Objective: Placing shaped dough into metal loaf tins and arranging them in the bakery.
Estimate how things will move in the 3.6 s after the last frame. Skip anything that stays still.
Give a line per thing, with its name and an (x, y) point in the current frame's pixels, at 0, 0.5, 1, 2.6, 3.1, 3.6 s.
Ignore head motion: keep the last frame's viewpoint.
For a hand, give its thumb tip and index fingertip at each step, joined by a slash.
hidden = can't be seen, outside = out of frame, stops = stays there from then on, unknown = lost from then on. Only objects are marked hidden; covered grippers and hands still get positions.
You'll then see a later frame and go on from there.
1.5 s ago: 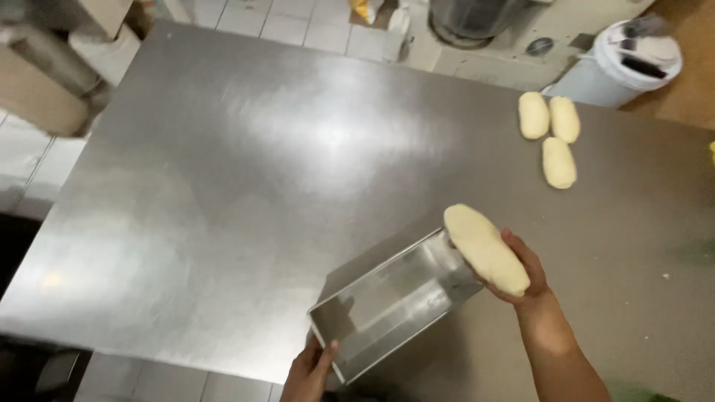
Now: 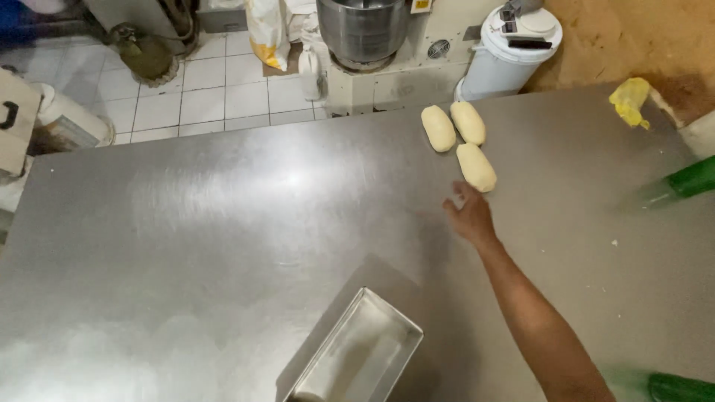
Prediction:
shaped dough roll: (476, 168) (476, 170) (414, 318) hidden hidden (344, 385)
shaped dough roll: (438, 128) (438, 128) (438, 128) (438, 128) (434, 132) (436, 238)
right hand: (443, 207)/(449, 189) (466, 162)/(481, 151) (407, 311)/(389, 294) (422, 148)/(435, 121) (425, 126)/(438, 113) (439, 221)/(430, 209)

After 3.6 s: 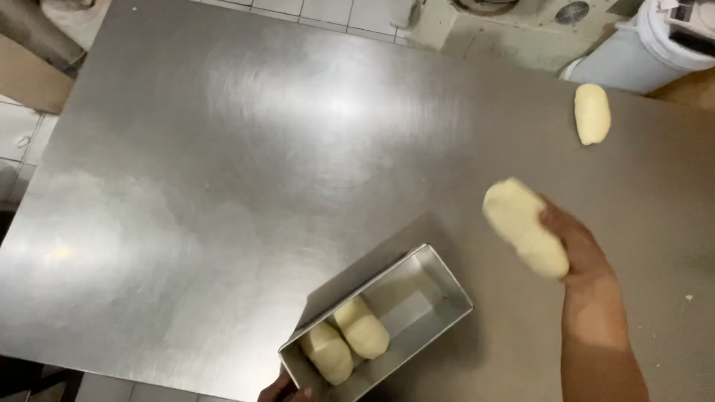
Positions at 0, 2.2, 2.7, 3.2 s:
shaped dough roll: (525, 228) hidden (383, 313) (383, 313)
shaped dough roll: (592, 114) (576, 106) (561, 175) (404, 308)
metal loaf tin: (377, 326) hidden hidden (360, 339)
right hand: (543, 212)/(527, 196) (563, 105)/(592, 91) (590, 161)/(559, 157) (398, 311)/(403, 279)

